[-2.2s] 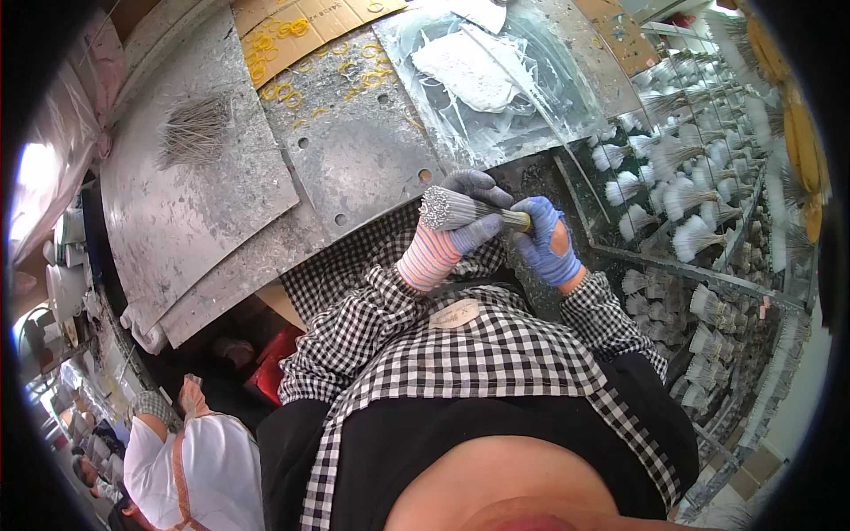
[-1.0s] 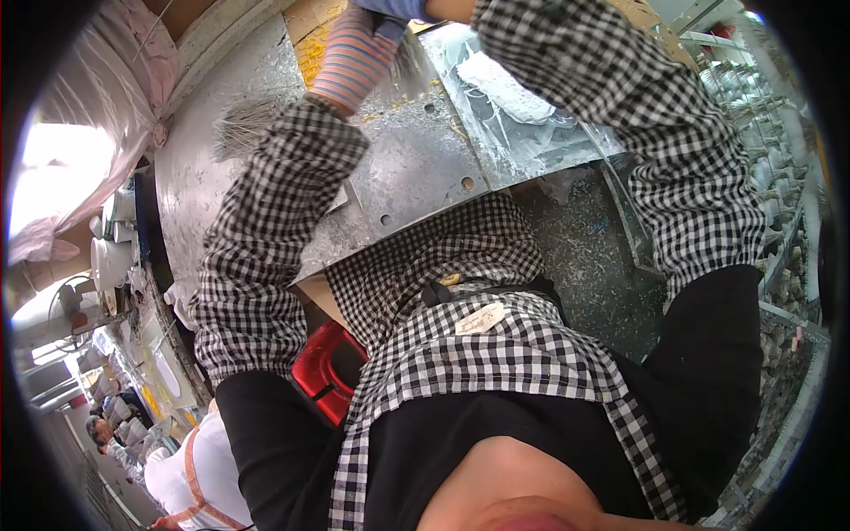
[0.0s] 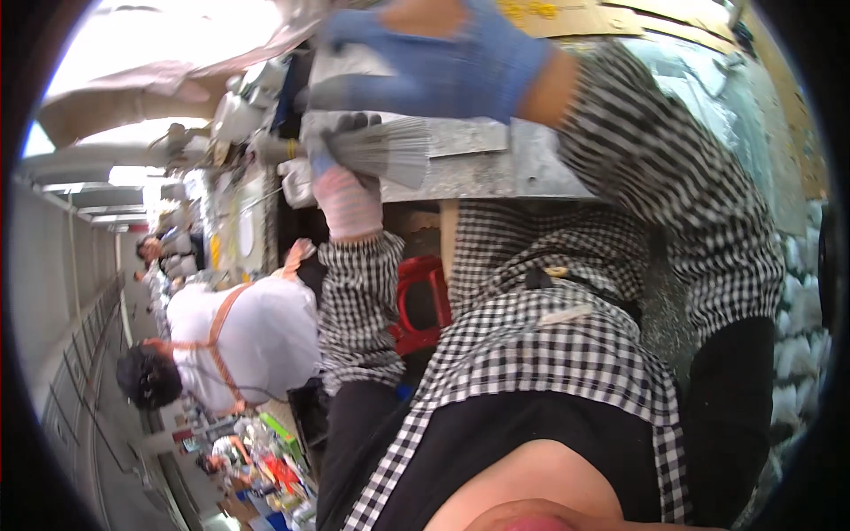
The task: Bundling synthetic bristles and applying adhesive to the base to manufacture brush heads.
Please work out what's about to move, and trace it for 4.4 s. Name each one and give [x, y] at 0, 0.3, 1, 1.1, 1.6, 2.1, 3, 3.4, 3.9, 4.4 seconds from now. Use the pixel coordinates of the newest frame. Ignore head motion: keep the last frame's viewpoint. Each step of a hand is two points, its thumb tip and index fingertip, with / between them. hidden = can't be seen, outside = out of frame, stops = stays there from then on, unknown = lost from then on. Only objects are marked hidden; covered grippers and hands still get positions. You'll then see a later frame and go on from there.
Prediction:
rubber-banded gray bristle bundle: [361, 149] [358, 238] [376, 235] [374, 230] [376, 120] [330, 7] outside outside outside hidden
loose gray bristle bunch: [431, 49] [431, 49] [431, 49] [431, 49] [431, 49] [431, 49] [431, 49] [435, 50] [440, 52] [437, 66]
left hand: [348, 136]/[344, 114] [336, 233]/[344, 216] [347, 233]/[355, 213] [344, 227]/[351, 221] [346, 99]/[363, 92] outside outside outside [422, 80]/[452, 18] [429, 78]/[438, 57]
right hand: [337, 80]/[353, 47] [501, 157]/[494, 150] [534, 172]/[537, 166] [533, 171]/[535, 166] [507, 127]/[511, 127] outside outside [540, 140]/[528, 116] [530, 150]/[532, 140] [501, 104]/[512, 94]

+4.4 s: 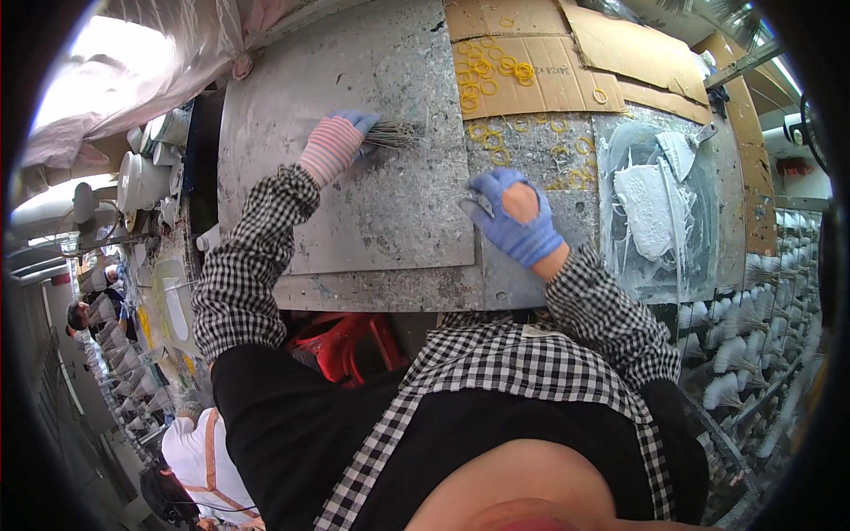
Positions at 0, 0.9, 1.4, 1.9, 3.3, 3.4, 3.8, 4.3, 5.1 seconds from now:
loose gray bristle bunch: [376, 134] [370, 162] [334, 119] [561, 241] [513, 248] [527, 286] [510, 365] [552, 299] [541, 293]
left hand: [364, 144]/[375, 117] [348, 176]/[355, 161] [331, 139]/[328, 111] [547, 242]/[556, 223] [551, 270]/[555, 257] [548, 269]/[557, 260] [505, 336]/[488, 284] [461, 338]/[456, 314] [527, 328]/[537, 313]
right hand: [466, 208]/[476, 190] [458, 162]/[461, 157] [566, 176]/[571, 167] [658, 252]/[632, 208] [518, 278]/[532, 233] [524, 276]/[531, 241] [523, 350]/[541, 306] [536, 352]/[537, 335] [534, 341]/[533, 345]

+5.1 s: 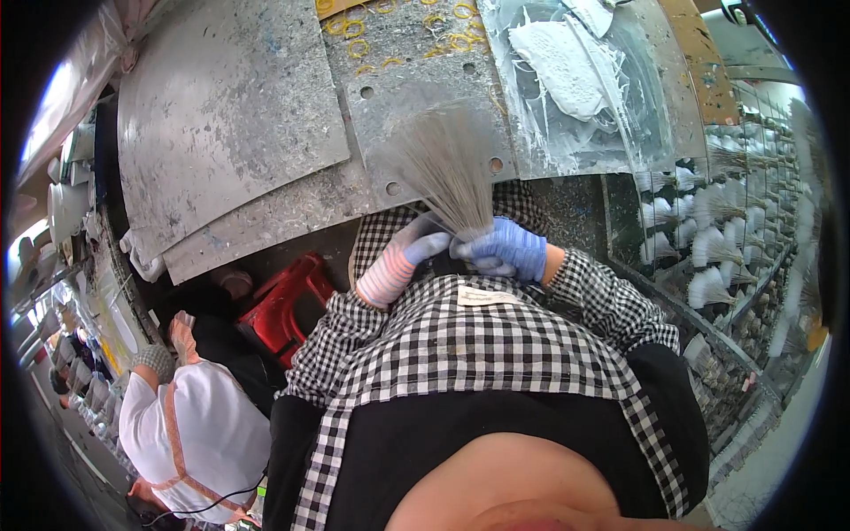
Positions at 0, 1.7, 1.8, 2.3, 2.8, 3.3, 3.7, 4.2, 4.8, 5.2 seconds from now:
loose gray bristle bunch: [454, 186] [435, 189] [436, 195] [427, 143] [416, 87] [413, 104] [451, 184] [435, 223] [439, 207] [446, 177]
left hand: [437, 224]/[455, 211] [510, 240]/[481, 191] [523, 229]/[495, 183] [499, 117]/[482, 93] [481, 90]/[464, 57] [478, 113]/[463, 102] [272, 236]/[246, 135] [321, 235]/[316, 213] [519, 290]/[535, 180] [570, 247]/[554, 172]
right hand: [459, 246]/[462, 252] [465, 236]/[443, 156] [480, 234]/[456, 144] [312, 169]/[273, 76] [351, 139]/outside [429, 133]/[432, 95] [447, 253]/[452, 232] [468, 258]/[452, 224] [434, 239]/[418, 191] [460, 229]/[431, 143]

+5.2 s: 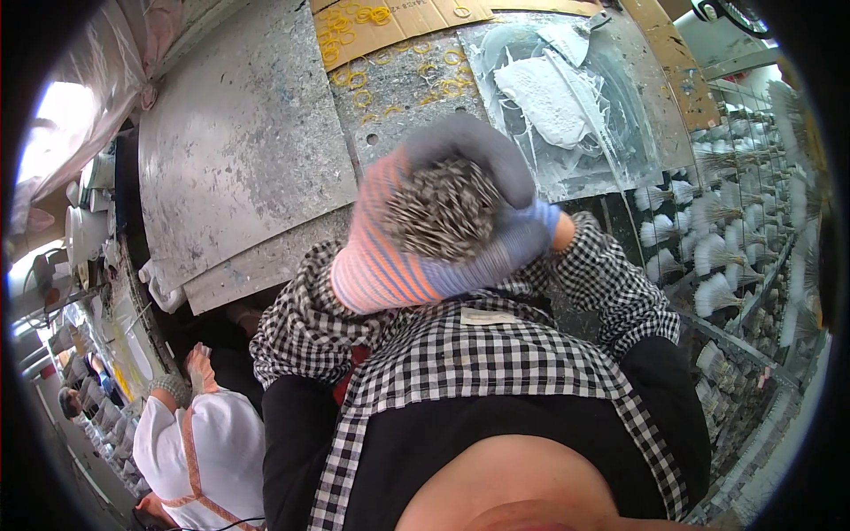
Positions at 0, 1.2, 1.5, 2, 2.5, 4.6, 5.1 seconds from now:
loose gray bristle bunch: [444, 210] [464, 113] hidden hidden hidden hidden hidden
left hand: [540, 252]/[517, 193] [505, 127]/[480, 82] [481, 159]/[483, 129] [487, 139]/[490, 118] [538, 121]/[535, 101] unknown
right hand: [463, 258]/[432, 182] [426, 157]/[428, 126] [442, 168]/[446, 134] [431, 165]/[425, 126] [445, 142]/[448, 129] [513, 69]/[517, 60] [523, 66]/[529, 56]

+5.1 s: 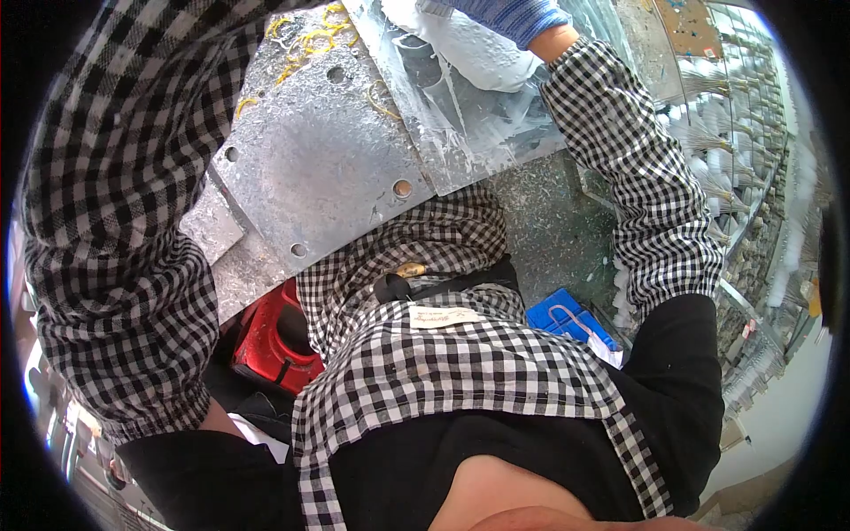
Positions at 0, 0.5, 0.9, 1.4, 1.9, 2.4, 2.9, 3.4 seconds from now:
loose gray bristle bunch: hidden hidden [349, 184] [257, 282] [312, 316] [311, 310] [251, 303] [294, 243]
right hand: outside outside [317, 83]/[308, 69] [344, 315]/[302, 290] [315, 353]/[295, 335] [318, 346]/[299, 320] [412, 259]/[406, 217] [602, 172]/[598, 163]

